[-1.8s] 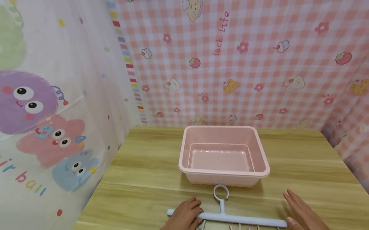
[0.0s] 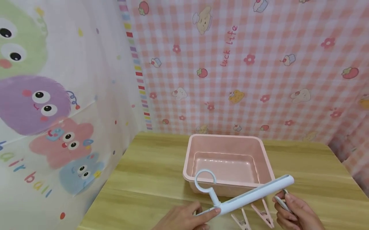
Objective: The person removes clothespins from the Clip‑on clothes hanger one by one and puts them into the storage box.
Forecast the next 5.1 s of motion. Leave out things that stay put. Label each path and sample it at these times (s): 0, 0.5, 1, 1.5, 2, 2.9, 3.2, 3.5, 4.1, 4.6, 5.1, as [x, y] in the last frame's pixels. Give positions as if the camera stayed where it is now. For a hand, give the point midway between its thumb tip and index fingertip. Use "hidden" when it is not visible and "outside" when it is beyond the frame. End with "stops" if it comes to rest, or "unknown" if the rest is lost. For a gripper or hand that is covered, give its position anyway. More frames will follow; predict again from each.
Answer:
light blue clip hanger: [220, 208] [215, 199] [211, 193] [211, 193] [208, 192] stops
gray clothespin: [284, 202] [283, 192] [280, 181] [277, 185] [275, 188] [280, 184] [280, 183] [281, 184] [274, 188] stops
pink clothespin: [265, 214] [258, 205] [253, 198] [253, 199] [252, 199] [252, 199] stops
pale pink clothespin: [243, 222] [235, 209] [232, 205] [232, 205] [231, 205] [231, 206] [231, 206] stops
left hand: [213, 214] [209, 204] [204, 195] [203, 194] [201, 194] [201, 194] [201, 195] [201, 195] [200, 196] stops
right hand: [274, 194] [269, 187] [268, 178] [270, 184] [268, 183] [267, 180] [268, 179] [267, 179] [264, 185] [267, 188] [267, 187]

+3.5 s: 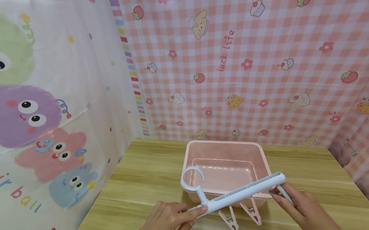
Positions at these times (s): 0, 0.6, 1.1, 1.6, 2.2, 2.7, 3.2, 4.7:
light blue clip hanger: [208, 206] [207, 206] [206, 207] [206, 207] [205, 206] [206, 206] [206, 207] [178, 196]
gray clothespin: [283, 194] [276, 198] [278, 200] [278, 199] [280, 194] [279, 186] [281, 187] [253, 137]
pink clothespin: [253, 211] [251, 213] [252, 214] [252, 214] [250, 212] [251, 209] [251, 211] [216, 190]
pale pink clothespin: [231, 219] [229, 220] [228, 220] [229, 221] [228, 220] [229, 219] [229, 221] [198, 205]
left hand: [199, 207] [199, 208] [196, 207] [196, 208] [195, 207] [196, 207] [196, 208] [171, 202]
right hand: [268, 188] [265, 195] [268, 199] [268, 198] [265, 188] [274, 186] [275, 184] [246, 141]

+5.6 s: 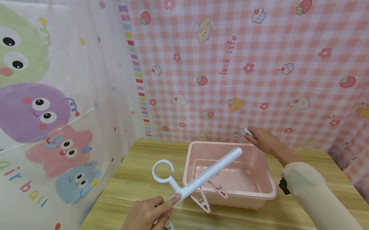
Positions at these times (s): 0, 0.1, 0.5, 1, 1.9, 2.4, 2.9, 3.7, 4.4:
pink clothespin: [220, 188] [219, 188] [218, 186] [219, 186] [220, 185] [221, 185] [222, 187] [224, 184] [228, 184]
right hand: [241, 136] [241, 136] [237, 135] [239, 124] [240, 126] [228, 145] [215, 173] [211, 182] [214, 185]

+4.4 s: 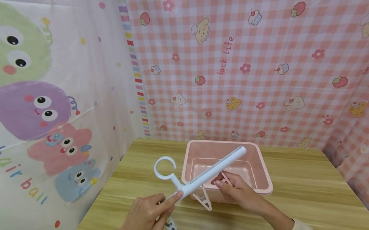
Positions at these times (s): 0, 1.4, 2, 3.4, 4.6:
pink clothespin: [225, 180] [231, 180] [230, 181] [230, 175] [233, 180]
right hand: [212, 181] [221, 182] [220, 185] [221, 176] [221, 185]

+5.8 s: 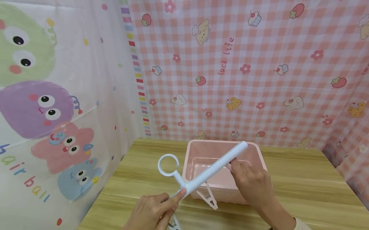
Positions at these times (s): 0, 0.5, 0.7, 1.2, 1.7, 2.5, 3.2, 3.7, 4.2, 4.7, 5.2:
light blue clip hanger: [186, 188] [185, 187] [181, 184] [180, 183] [181, 182] [181, 181] [180, 181] [180, 181] [181, 180] [187, 183] [186, 182]
pink clothespin: [229, 166] [229, 166] [230, 169] [244, 148] [244, 133] [244, 135] [231, 174] stops
pale pink clothespin: [210, 197] [208, 194] [203, 192] [202, 191] [203, 189] [203, 189] [202, 189] [202, 188] [203, 188] [204, 186] [205, 185]
left hand: [181, 195] [179, 194] [175, 193] [174, 192] [175, 190] [176, 189] [174, 190] [175, 189] [176, 188] [180, 190] [179, 189]
right hand: [228, 163] [227, 163] [227, 166] [235, 150] [236, 137] [236, 139] [235, 128] [235, 129] [220, 151] unknown

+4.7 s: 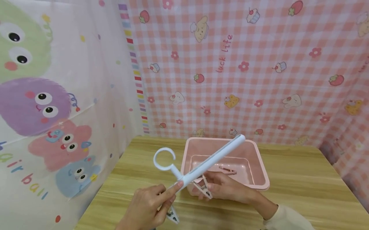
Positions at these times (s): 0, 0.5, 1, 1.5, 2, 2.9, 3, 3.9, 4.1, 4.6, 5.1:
pale pink clothespin: [202, 184] [203, 183] [204, 182] [209, 182] [212, 178] [214, 182] [213, 182] [216, 179] [215, 177] [215, 177] [214, 181]

